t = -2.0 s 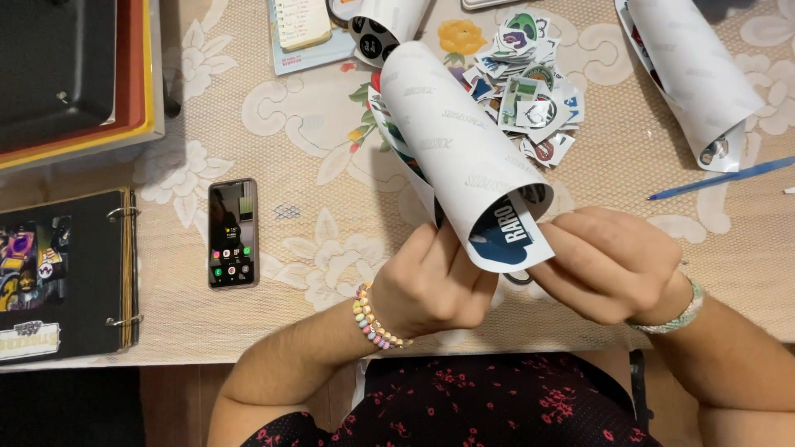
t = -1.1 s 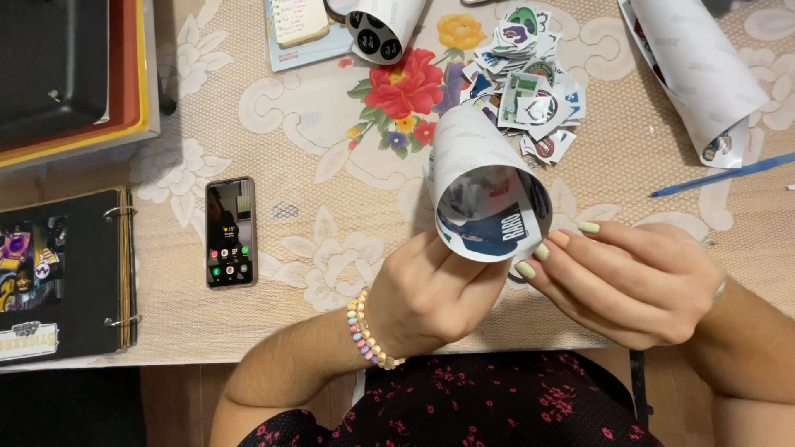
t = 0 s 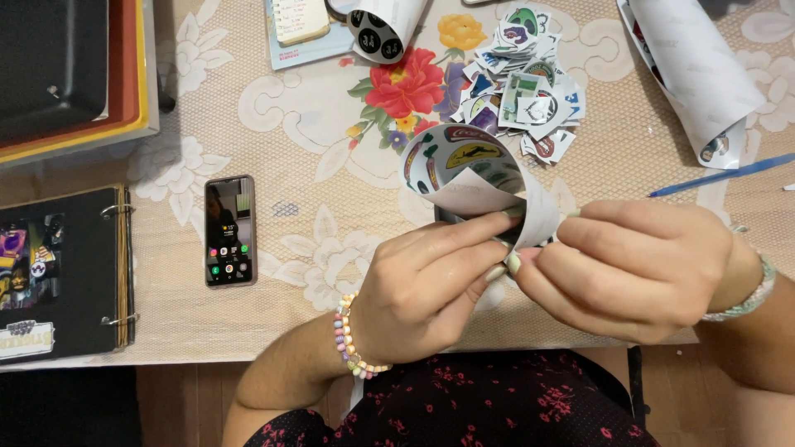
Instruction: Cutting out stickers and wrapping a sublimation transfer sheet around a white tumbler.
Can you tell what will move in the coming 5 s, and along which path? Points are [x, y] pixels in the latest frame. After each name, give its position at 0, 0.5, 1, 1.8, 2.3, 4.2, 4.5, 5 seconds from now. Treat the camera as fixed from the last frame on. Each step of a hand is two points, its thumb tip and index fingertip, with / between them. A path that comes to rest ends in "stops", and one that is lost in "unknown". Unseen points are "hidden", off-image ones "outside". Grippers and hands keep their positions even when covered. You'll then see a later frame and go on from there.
curled sticker sheet: [482, 192] [489, 200] [500, 211] [505, 218] [509, 217] [405, 185] [413, 184] [408, 189]
left hand: [494, 270]/[504, 252] [485, 267]/[503, 257] [486, 255]/[500, 248] [473, 243]/[488, 237] [471, 236]/[484, 235] [279, 191]/[303, 183] [294, 189]/[315, 199] [312, 199]/[309, 240]

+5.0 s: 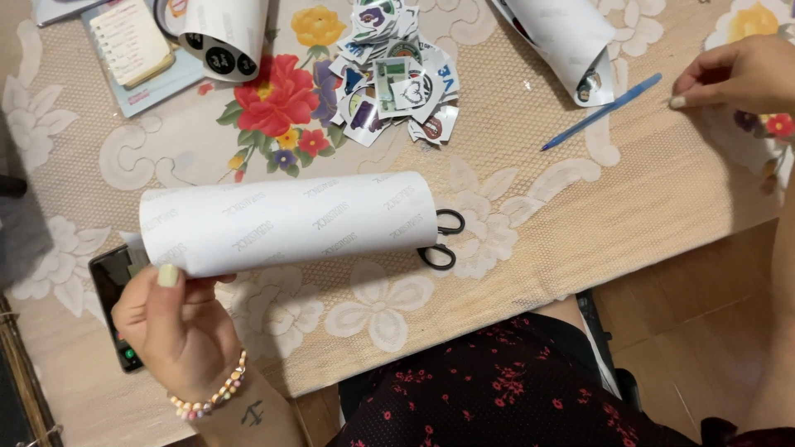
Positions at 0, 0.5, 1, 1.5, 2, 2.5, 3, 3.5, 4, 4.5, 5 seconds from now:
curled sticker sheet: [288, 223] [307, 214] [348, 181] [323, 188] [329, 134] [330, 209] [327, 191] [356, 226] [380, 254] [391, 253] [349, 247]
left hand: [173, 273]/[187, 316] [144, 264]/[187, 263] [184, 239]/[217, 215] [194, 233]/[241, 200] [309, 314]/[187, 187] [276, 274]/[275, 191] [344, 257]/[341, 243] [345, 281]/[322, 234] [378, 291]/[342, 249] [331, 288]/[347, 272] [301, 316]/[306, 322]

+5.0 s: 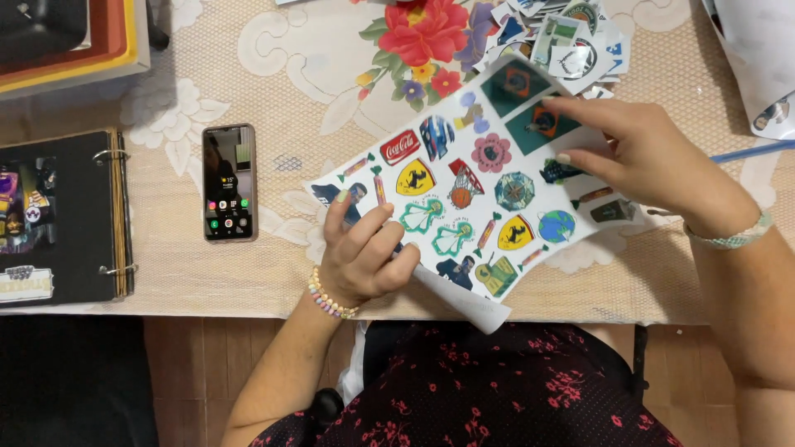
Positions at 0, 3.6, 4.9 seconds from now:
curled sticker sheet: [470, 192] [487, 167] [455, 179]
left hand: [407, 240]/[408, 248] [432, 207]/[458, 164] [503, 245]/[535, 150]
right hand: [565, 160]/[545, 105] [567, 163]/[558, 112] [553, 210]/[535, 173]

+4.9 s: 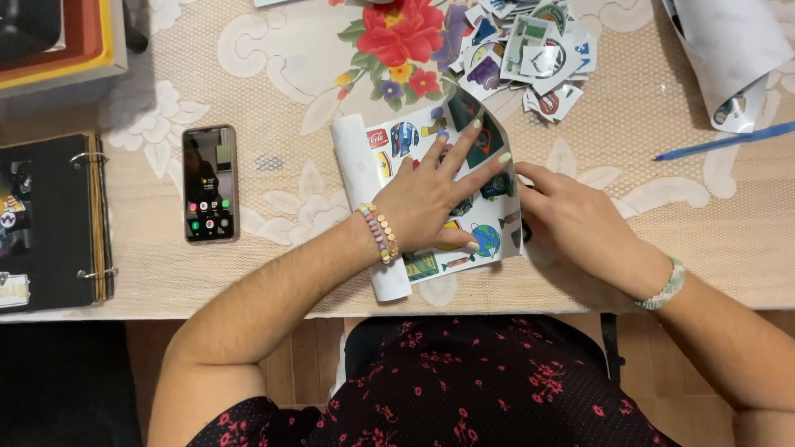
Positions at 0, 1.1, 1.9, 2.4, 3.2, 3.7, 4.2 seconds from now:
curled sticker sheet: [429, 186] [424, 197] [421, 172] [430, 169] [433, 173] [435, 174] [444, 186]
black-handled scissors: [525, 223] [585, 255] [581, 195] [557, 239] [548, 238] [553, 242] [566, 255]
left hand: [477, 250]/[504, 157] [474, 259]/[522, 170] [484, 185]/[522, 162] [487, 204]/[532, 165] [491, 205]/[533, 169] [492, 206]/[536, 170] [500, 204]/[555, 180]
right hand: [523, 215]/[505, 179] [549, 281]/[569, 260] [543, 222]/[556, 209] [543, 271]/[554, 272] [533, 261]/[546, 265] [537, 263]/[550, 269] [547, 272]/[562, 279]

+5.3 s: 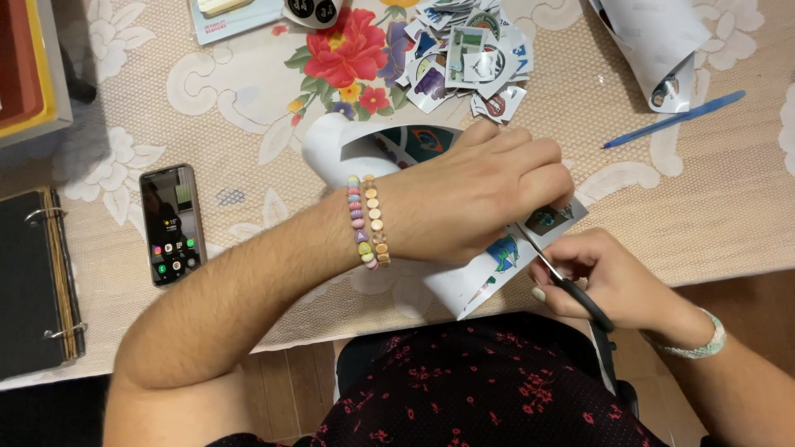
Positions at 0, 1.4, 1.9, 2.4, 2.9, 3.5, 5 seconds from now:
curled sticker sheet: [441, 223] [474, 307] [435, 295] [432, 295] [437, 297] [443, 302] [454, 265]
black-handled scissors: [555, 273] [613, 302] [595, 296] [602, 319] hidden hidden [577, 293]
coffee cup sticker: hidden [611, 245] [578, 216] [567, 207] [564, 204] [566, 198] [565, 182]
left hand: [506, 213]/[550, 206] [484, 234]/[647, 243] [426, 195]/[588, 207] [414, 199]/[576, 196] [429, 207]/[561, 190] [439, 215]/[567, 181] [445, 167]/[564, 157]
right hand: [536, 287]/[555, 298] [577, 299]/[601, 314] [536, 285]/[550, 282] [530, 299]/[565, 288] [531, 280]/[582, 284] [535, 281]/[563, 282] [524, 278]/[551, 256]

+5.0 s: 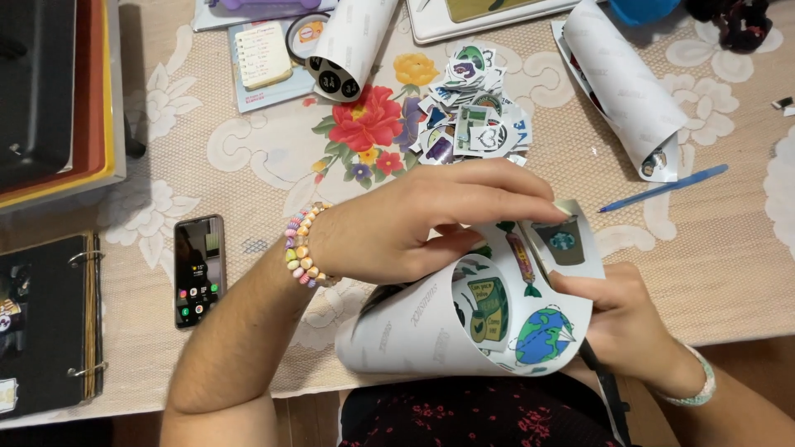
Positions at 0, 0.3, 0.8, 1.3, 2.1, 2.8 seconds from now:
curled sticker sheet: [466, 310] [407, 267] [389, 240] [395, 250] [412, 265] [385, 246]
black-handled scissors: [581, 341] [566, 282] [543, 226] [517, 169] [582, 173] [468, 199]
coffee cup sticker: [563, 240] [491, 196] [493, 216] [494, 231] [536, 166] [537, 158]
left hand: [458, 225]/[558, 222] [430, 195]/[491, 174] [413, 179]/[470, 162] [408, 199]/[444, 185] [377, 230]/[403, 216] [451, 248]/[429, 249]
right hand: [530, 325]/[556, 305] [543, 303]/[553, 303] [515, 246]/[522, 235] [482, 204]/[493, 178] [550, 177]/[579, 142] [459, 228]/[461, 208]

